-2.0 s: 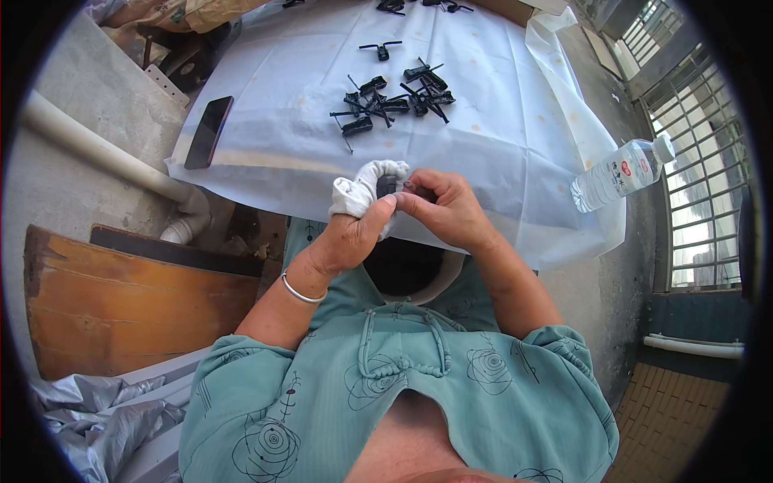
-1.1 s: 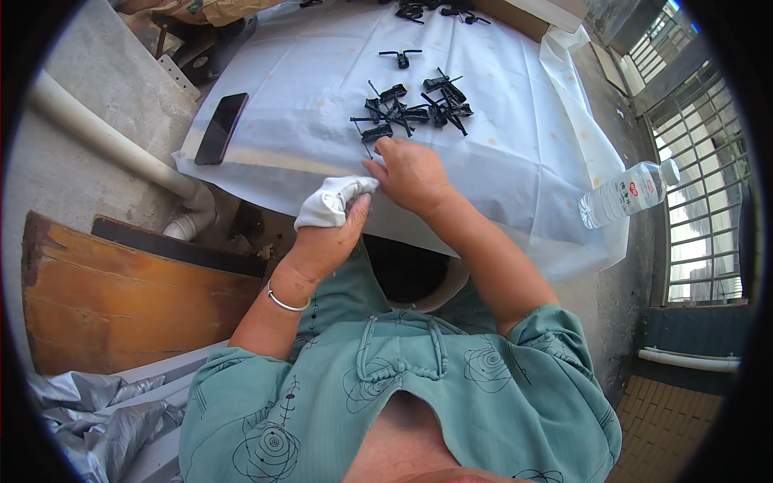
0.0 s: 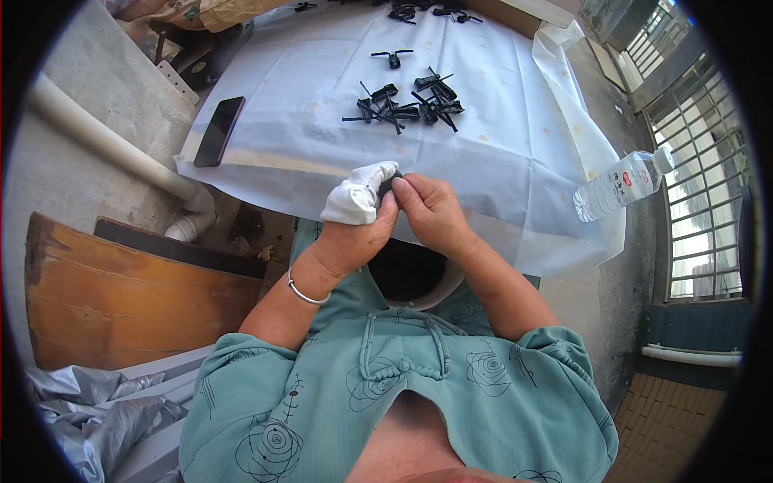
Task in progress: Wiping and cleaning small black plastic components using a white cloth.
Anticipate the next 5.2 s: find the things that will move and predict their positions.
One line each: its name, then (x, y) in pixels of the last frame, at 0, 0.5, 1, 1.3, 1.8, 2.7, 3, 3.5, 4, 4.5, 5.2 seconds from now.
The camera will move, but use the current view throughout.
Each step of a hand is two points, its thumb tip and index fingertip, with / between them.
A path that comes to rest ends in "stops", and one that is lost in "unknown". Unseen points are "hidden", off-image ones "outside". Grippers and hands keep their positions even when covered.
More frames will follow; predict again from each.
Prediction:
black plastic component: (406, 114) (406, 114) (406, 114) (406, 114) (406, 114) (408, 191) (399, 179) (404, 182) (402, 184) (393, 180) (391, 187)
left hand: (390, 194)/(389, 169) (389, 186)/(386, 158) (397, 198)/(407, 178) (394, 197)/(403, 179) (396, 213)/(399, 182) (408, 196)/(410, 172) (402, 193)/(402, 169) (405, 196)/(405, 171) (406, 194)/(405, 168) (398, 188)/(403, 165) (397, 197)/(406, 180)
right hand: (394, 184)/(395, 201) (403, 180)/(397, 188) (401, 199)/(403, 193) (398, 195)/(403, 202) (400, 159)/(413, 164) (408, 172)/(420, 179) (411, 183)/(414, 198) (411, 184)/(411, 203) (410, 184)/(402, 194) (416, 199)/(416, 189) (404, 192)/(409, 202)

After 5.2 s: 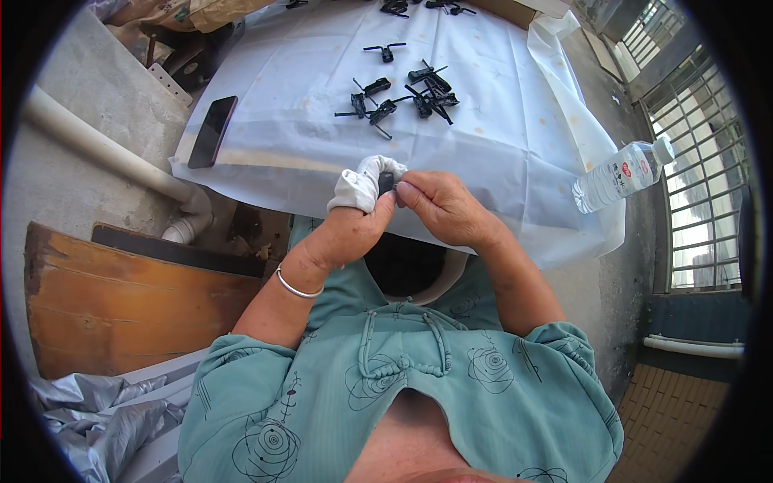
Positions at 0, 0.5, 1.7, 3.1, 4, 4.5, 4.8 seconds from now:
white cloth: (360, 185) (355, 194) (347, 174) (358, 182) (320, 145) (348, 169) (359, 179)
black plastic component: (382, 112) (382, 112) (387, 165) (384, 174) hidden hidden hidden
black plastic component: (359, 105) (359, 105) (359, 105) (359, 105) (349, 128) (389, 162) (391, 172)
left hand: (393, 192)/(401, 174) (388, 201)/(386, 173) (389, 179)/(389, 156) (387, 184)/(392, 166) (351, 141)/(339, 122) (389, 176)/(391, 156) (394, 179)/(392, 155)
right hand: (400, 187)/(405, 197) (387, 186)/(392, 197) (397, 169)/(402, 182) (391, 181)/(399, 191) (377, 154)/(383, 152) (393, 158)/(401, 171) (398, 169)/(398, 188)

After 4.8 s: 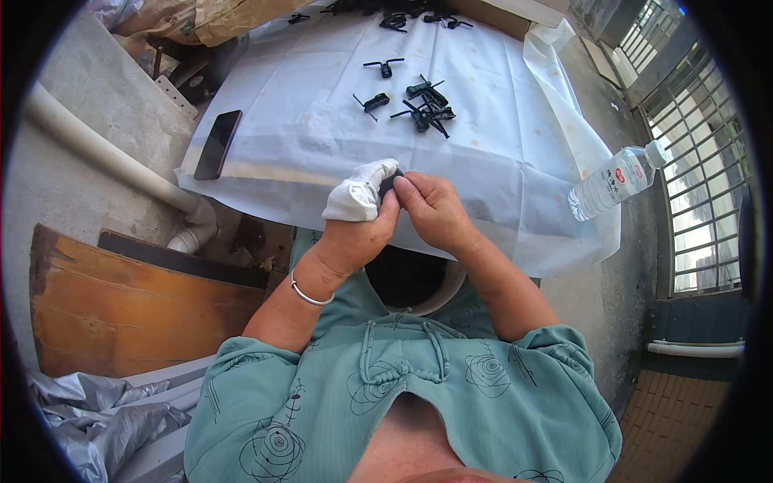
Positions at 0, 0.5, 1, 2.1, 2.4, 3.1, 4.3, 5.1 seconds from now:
white cloth: (359, 192) (362, 200) (354, 189) (373, 197) (368, 213) (370, 178) (366, 186) (371, 211)
black plastic component: (389, 185) (389, 192) (385, 183) (397, 186) (401, 220) hidden hidden hidden
black plastic component: (432, 117) (432, 117) (432, 117) (432, 117) (432, 117) (408, 174) (393, 179) (399, 214)
left hand: (392, 192)/(391, 168) (390, 200)/(390, 177) (393, 190)/(390, 165) (400, 199)/(403, 179) (399, 220)/(408, 199) (408, 184)/(409, 169) (394, 185)/(402, 163) (403, 225)/(410, 193)
right hand: (396, 182)/(397, 201) (396, 189)/(391, 207) (409, 185)/(403, 194) (400, 194)/(404, 207) (435, 164)/(445, 170) (419, 199)/(421, 195) (419, 201)/(422, 198) (410, 196)/(421, 207)

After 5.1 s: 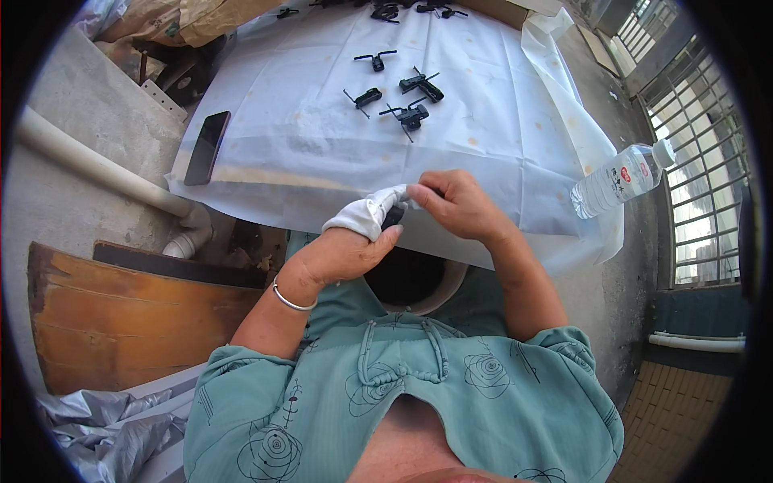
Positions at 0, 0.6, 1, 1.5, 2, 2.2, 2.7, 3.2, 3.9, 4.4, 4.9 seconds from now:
white cloth: (365, 213) (353, 174) (332, 176) (347, 182) (357, 198) (366, 202) (347, 186) (364, 194) (351, 206) (358, 197) (366, 201)
black plastic component: (414, 114) (389, 166) (399, 177) (387, 178) (401, 189) (400, 193) (378, 178) (393, 193) hidden hidden hidden
black plastic component: (409, 122) (409, 122) (409, 122) (409, 122) (409, 122) (409, 122) (409, 122) (409, 122) (409, 122) (409, 203) (408, 206)
left hand: (399, 227)/(406, 193) (388, 173)/(380, 150) (351, 160)/(361, 152) (386, 178)/(388, 160) (400, 202)/(402, 180) (401, 202)/(401, 179) (383, 183)/(386, 162) (397, 205)/(408, 181) (391, 222)/(399, 194) (395, 215)/(408, 184) (408, 210)/(413, 186)
right hand: (406, 196)/(418, 207) (410, 196)/(411, 194) (415, 207)/(415, 202) (405, 212)/(416, 200) (411, 194)/(416, 204) (404, 195)/(406, 208) (413, 206)/(416, 203) (408, 195)/(413, 199) (416, 133)/(431, 135) (413, 217)/(416, 201) (410, 185)/(421, 185)

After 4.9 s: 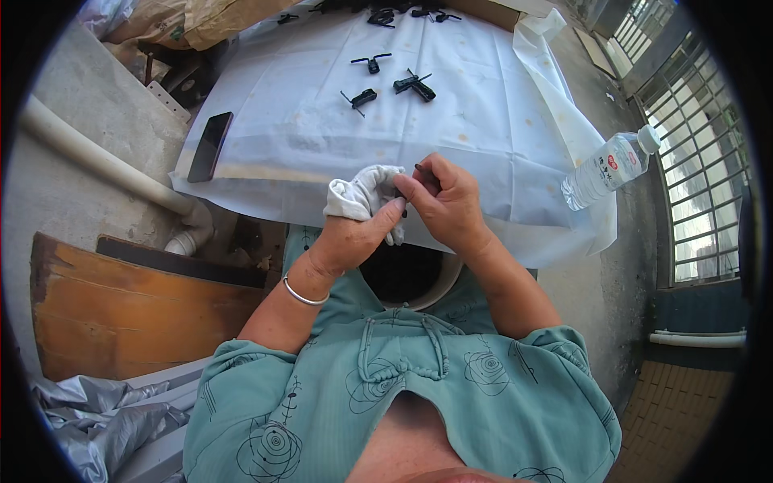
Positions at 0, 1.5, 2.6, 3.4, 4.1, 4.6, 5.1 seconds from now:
white cloth: (360, 193) (359, 192) (337, 169) (333, 170) (355, 184) (332, 147) (389, 95)
black plastic component: (400, 197) (383, 184) hidden hidden hidden hidden hidden
black plastic component: (364, 98) (364, 98) (374, 157) (363, 160) (379, 176) hidden hidden
black plastic component: (372, 65) (372, 65) (372, 65) (372, 65) (372, 65) (372, 65) (406, 86)
black plastic component: (423, 91) (423, 91) (423, 91) (423, 91) (423, 91) (423, 91) (437, 116)
left hand: (400, 202)/(405, 179) (388, 196)/(394, 174) (372, 167)/(377, 153) (376, 174)/(370, 146) (381, 186)/(391, 168) (370, 164)/(368, 139) (414, 102)/(420, 92)
right hand: (403, 178)/(413, 178) (391, 189)/(396, 204) (378, 164)/(389, 165) (393, 186)/(397, 190) (389, 182)/(396, 193) (455, 134)/(464, 147) (438, 126)/(449, 120)

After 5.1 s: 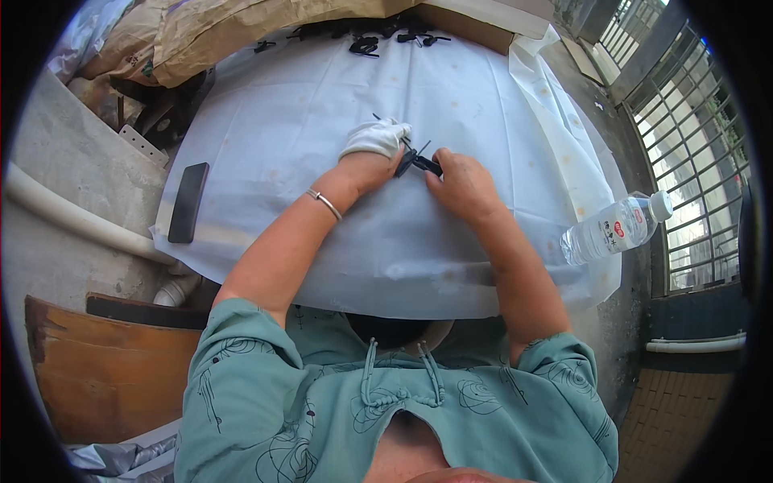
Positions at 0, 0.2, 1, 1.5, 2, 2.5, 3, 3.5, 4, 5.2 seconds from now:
white cloth: (374, 138) (365, 177) (355, 321) (342, 329) (328, 316) (346, 335) (354, 312) (337, 282) (333, 293) (352, 317)
black plastic component: (393, 128) (400, 171) (387, 192) stops
black plastic component: (428, 165) (456, 201) (412, 347) (394, 340) (369, 326) (381, 351) (388, 324) hidden hidden hidden
black plastic component: (405, 163) (427, 218) (430, 244) (430, 244) (430, 244) (430, 244) (430, 244) (402, 242) (378, 332) (390, 330)
left hand: (402, 146)/(408, 132) (396, 182)/(406, 159) (402, 331)/(405, 299) (392, 330)/(393, 299) (381, 320)/(372, 287) (385, 340)/(396, 317) (384, 316)/(393, 290) (373, 280)/(368, 255) (377, 295)/(381, 269) (387, 314)/(387, 285)
right hand: (429, 174)/(440, 165) (456, 210)/(465, 195) (399, 358)/(408, 348) (400, 332)/(408, 326) (408, 320)/(411, 317) (401, 337)/(407, 330) (402, 303)/(410, 302) (409, 237)/(408, 223) (383, 329)/(389, 322) (390, 296)/(387, 307)

